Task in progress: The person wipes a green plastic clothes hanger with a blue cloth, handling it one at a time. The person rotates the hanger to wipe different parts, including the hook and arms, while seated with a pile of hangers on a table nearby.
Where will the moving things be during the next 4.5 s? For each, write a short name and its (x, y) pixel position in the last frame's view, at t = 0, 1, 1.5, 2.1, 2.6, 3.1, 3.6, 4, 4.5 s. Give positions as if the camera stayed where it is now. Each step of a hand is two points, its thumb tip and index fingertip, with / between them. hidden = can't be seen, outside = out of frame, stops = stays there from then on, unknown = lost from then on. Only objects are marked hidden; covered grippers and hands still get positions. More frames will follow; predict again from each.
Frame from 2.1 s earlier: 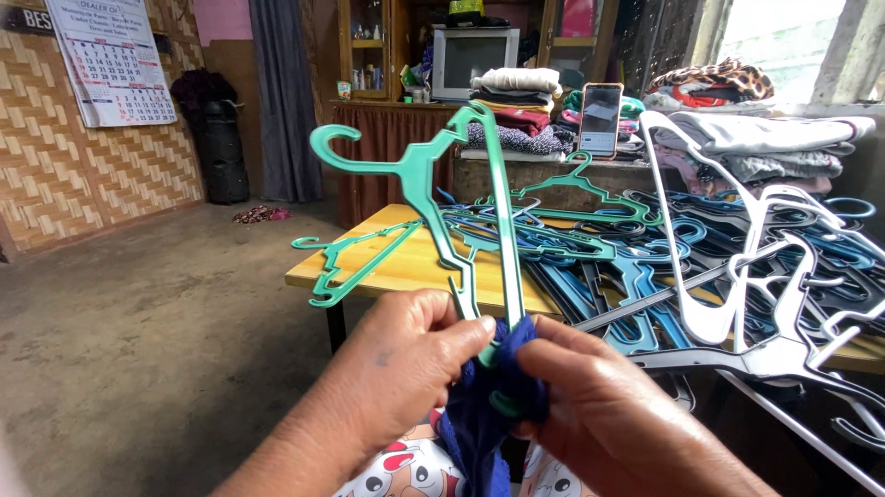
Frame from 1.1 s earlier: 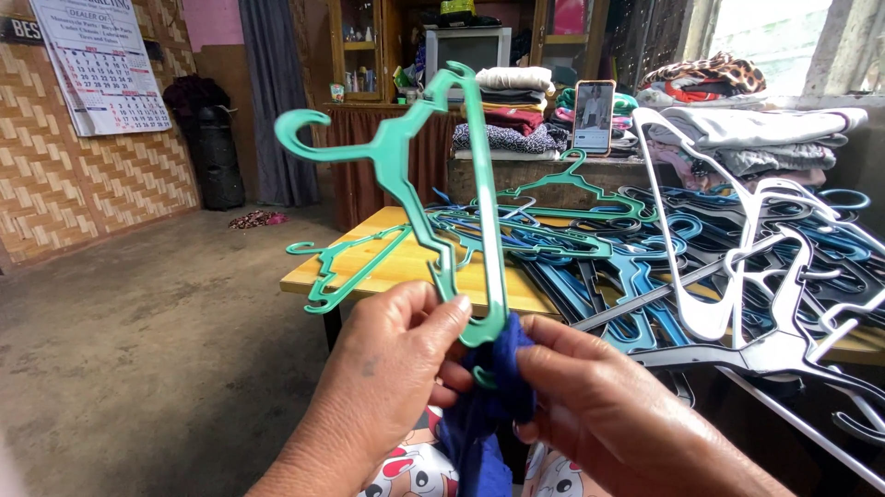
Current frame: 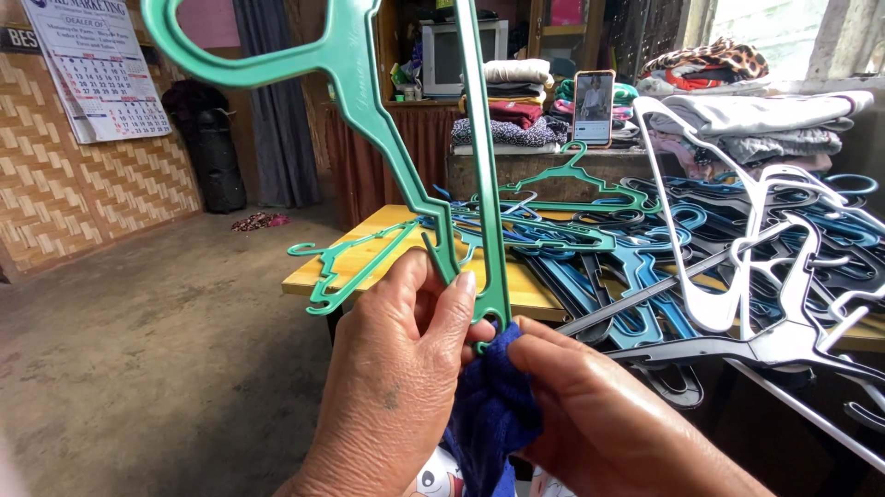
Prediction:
green plastic hanger: (422, 124) (426, 130) (418, 128) (428, 115) (442, 126) (461, 153) (442, 141) (482, 155) (491, 199)
blue cloth: (491, 407) (495, 412) (474, 413) (486, 412) (487, 412) (497, 407) (489, 407) (496, 428) (492, 405)
left hand: (472, 278)/(473, 305) (448, 277)/(454, 311) (432, 268)/(435, 302) (447, 264)/(443, 299) (447, 276)/(448, 316) (453, 286)/(451, 327) (445, 271)/(447, 311) (460, 282)/(469, 317) (437, 300)/(430, 346)
right hand: (503, 335)/(464, 331) (497, 350)/(472, 348) (460, 365)/(432, 348) (476, 342)/(439, 335) (492, 347)/(464, 349) (504, 334)/(478, 330) (501, 363)/(451, 326) (501, 371)/(467, 356) (503, 325)/(480, 325)

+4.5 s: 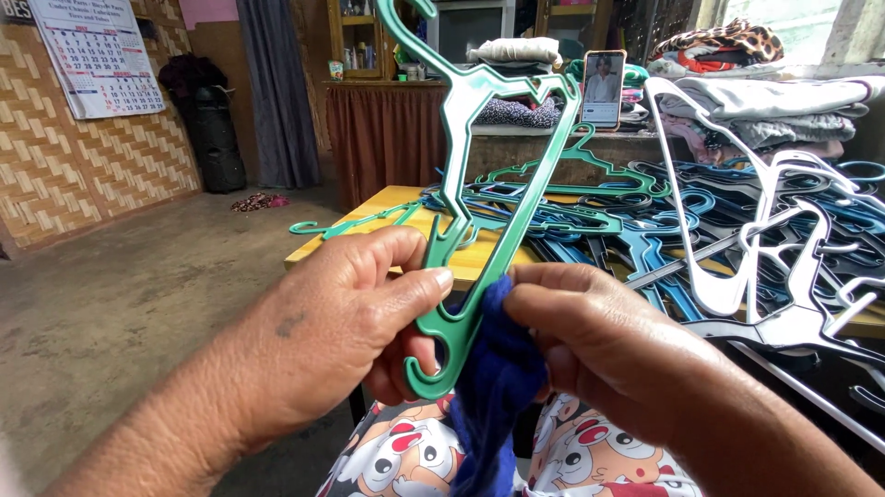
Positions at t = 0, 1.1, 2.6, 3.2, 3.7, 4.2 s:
green plastic hanger: (498, 173) (475, 209) (336, 191) (325, 144) (402, 109) (474, 116)
blue cloth: (495, 380) (532, 334) (503, 366) (509, 376) (504, 391) (502, 420)
left hand: (442, 273)/(435, 319) (337, 219)/(399, 291) (432, 248)/(470, 252) (379, 193)/(416, 221) (430, 177)/(458, 222) (476, 204)/(489, 232)
right hand: (507, 301)/(484, 303) (577, 223)/(569, 241) (553, 262)/(541, 283) (543, 285)/(521, 305) (535, 293)/(506, 310) (506, 335)/(487, 362)

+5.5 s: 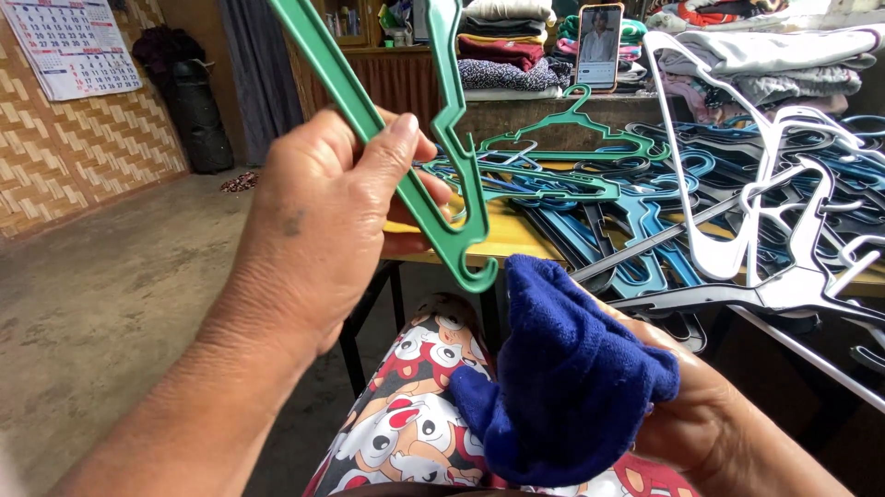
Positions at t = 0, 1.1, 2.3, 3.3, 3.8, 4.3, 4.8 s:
green plastic hanger: (387, 62) (389, 76) (350, 133) (408, 161) (414, 173) (416, 205) (419, 281)
blue cloth: (567, 373) (519, 372) (548, 344) (518, 383) (509, 401) (544, 271) (474, 303)
left hand: (408, 112)/(432, 153) (434, 170)/(457, 199) (405, 190)/(434, 215) (439, 212)/(460, 245) (434, 223)/(453, 252) (401, 211)/(440, 260) (371, 194)/(451, 283)
right hand: (582, 310)/(544, 302) (524, 276)/(491, 267) (565, 225)/(541, 279) (490, 288)/(488, 312) (490, 331)/(488, 361) (604, 190)/(581, 259) (444, 231)/(434, 239)

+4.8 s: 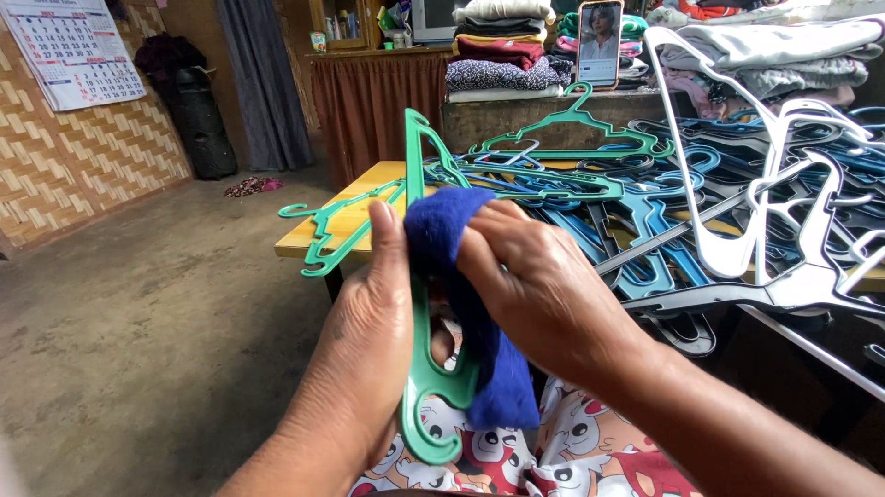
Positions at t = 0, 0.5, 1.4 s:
green plastic hanger: (422, 283) (431, 256) (403, 144)
blue cloth: (477, 304) (473, 284) (459, 310)
left hand: (372, 198)/(454, 284) (422, 208)/(453, 273) (391, 206)/(423, 263)
right hand: (446, 232)/(435, 240) (451, 221)/(447, 219) (437, 164)/(419, 167)

